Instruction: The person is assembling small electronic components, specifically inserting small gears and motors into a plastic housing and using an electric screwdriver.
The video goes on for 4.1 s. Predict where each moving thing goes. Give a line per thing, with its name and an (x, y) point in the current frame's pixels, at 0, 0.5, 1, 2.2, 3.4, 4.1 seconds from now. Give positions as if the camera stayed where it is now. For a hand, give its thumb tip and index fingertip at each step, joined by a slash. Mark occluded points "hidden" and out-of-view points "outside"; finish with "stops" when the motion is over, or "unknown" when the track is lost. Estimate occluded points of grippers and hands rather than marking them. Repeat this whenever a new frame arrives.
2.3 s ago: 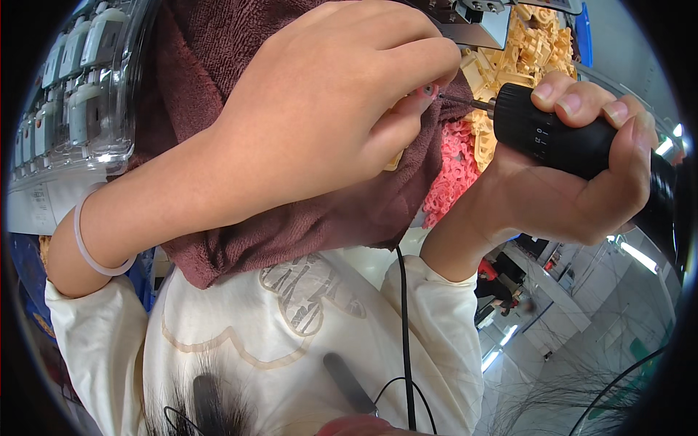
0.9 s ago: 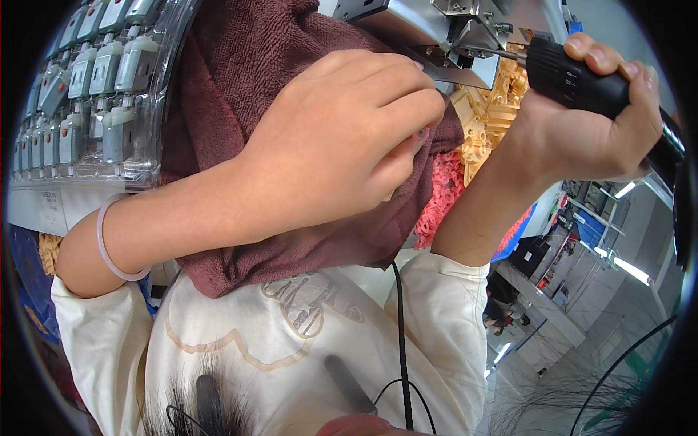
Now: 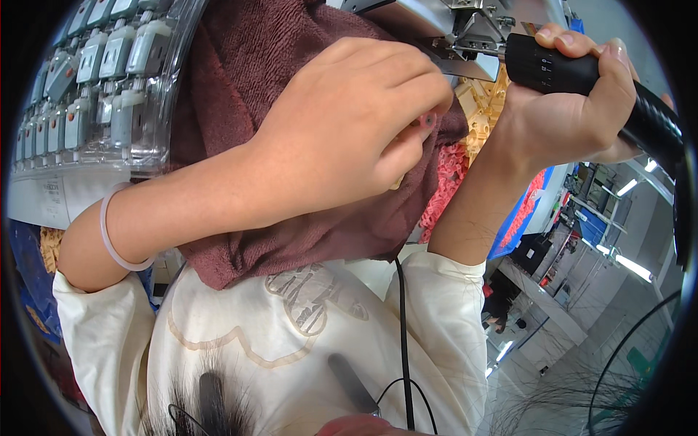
black electric screwdriver: (594, 82) (596, 170) (568, 166) (588, 224) (434, 84) (434, 86)
left hand: (409, 124)/(428, 103) (422, 117)/(435, 93) (421, 118)/(436, 94) (385, 152)/(422, 92) unknown
right hand: (608, 54)/(607, 50) (647, 173)/(628, 138) (625, 171)/(604, 130) (595, 223)/(632, 182) (430, 119)/(457, 91) (544, 86)/(550, 87)

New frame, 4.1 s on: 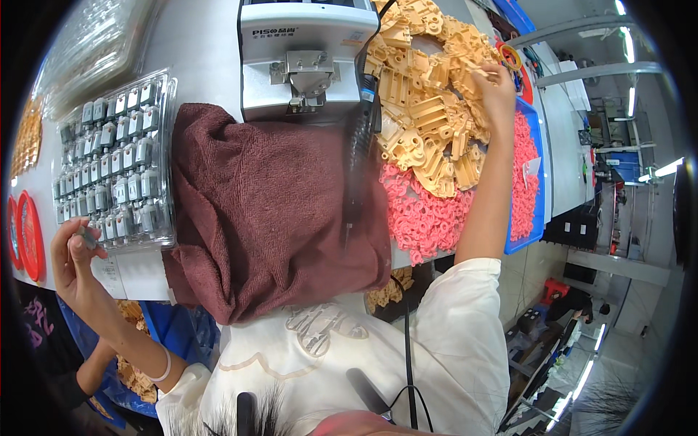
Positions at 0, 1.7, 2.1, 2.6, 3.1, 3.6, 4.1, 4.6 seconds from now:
beige plastic housing: (480, 78) (292, 241) (290, 235) (290, 233) (291, 232) (295, 210) (273, 183) (283, 182)
small gray motor: (88, 239) (285, 204) (292, 206) (296, 207) (302, 196) (310, 184) (288, 158) (292, 157)
left hand: (73, 236)/(76, 224) (284, 212)/(278, 189) (285, 218)/(284, 204) (277, 214)/(285, 200) (286, 210)/(288, 199) (272, 217)/(252, 180) (285, 220)/(294, 138) (297, 214)/(298, 142)
right hand: (472, 71)/(480, 67) (302, 234)/(327, 219) (298, 232)/(320, 220) (294, 233)/(316, 220) (295, 228)/(316, 217) (307, 219)/(331, 200) (372, 238)/(373, 225) (445, 227)/(445, 219)

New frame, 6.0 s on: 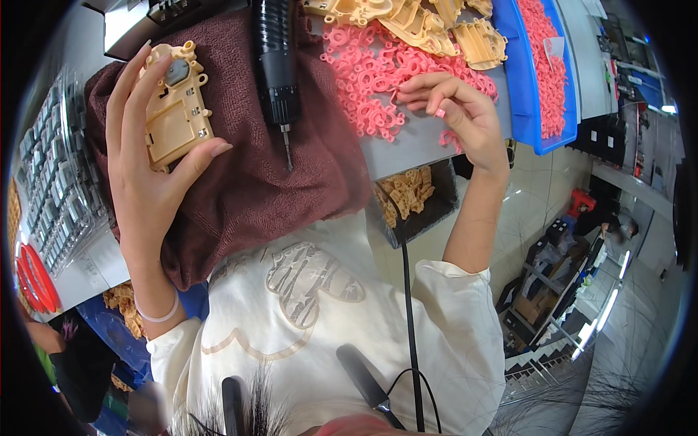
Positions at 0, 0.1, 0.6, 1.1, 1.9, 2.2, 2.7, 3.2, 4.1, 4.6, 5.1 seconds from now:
black electric screwdriver: (274, 49) (274, 49) (274, 49) (274, 49) (274, 49) (274, 49) (298, 30) (292, 29) hidden hidden hidden
beige plastic housing: (175, 107) (176, 107) (177, 108) (183, 112) (182, 116) (188, 114) (189, 119) (193, 114) (206, 116) (187, 85) (178, 84)
small gray motor: (177, 71) (177, 71) (178, 74) (185, 76) hidden hidden (188, 71) (189, 67) (202, 66) hidden hidden
pink plastic ring bracket: (441, 112) (461, 115) (482, 105) (308, 24) (199, 73) (202, 67) (187, 71) (189, 68) (202, 67) hidden hidden
right hand: (442, 105)/(433, 114) (464, 103)/(453, 113) (480, 99)/(474, 104) (313, 18)/outside (207, 78)/(201, 56) (207, 78)/(208, 55) (281, 80)/(333, 8) (284, 45)/(301, 29) unknown

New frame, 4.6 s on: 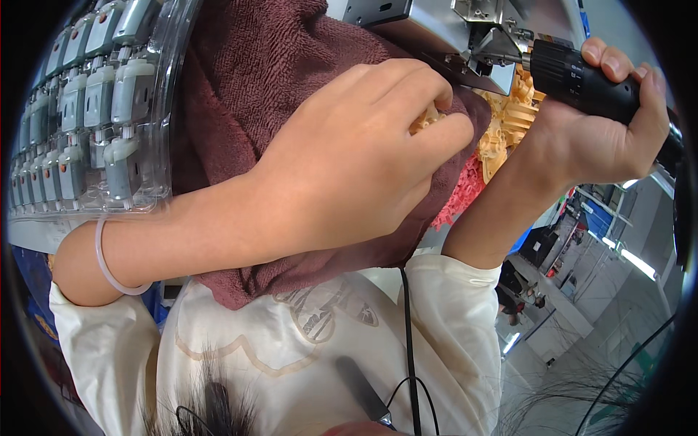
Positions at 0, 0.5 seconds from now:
right hand: (650, 112)/(639, 90) (649, 79)/(632, 65)

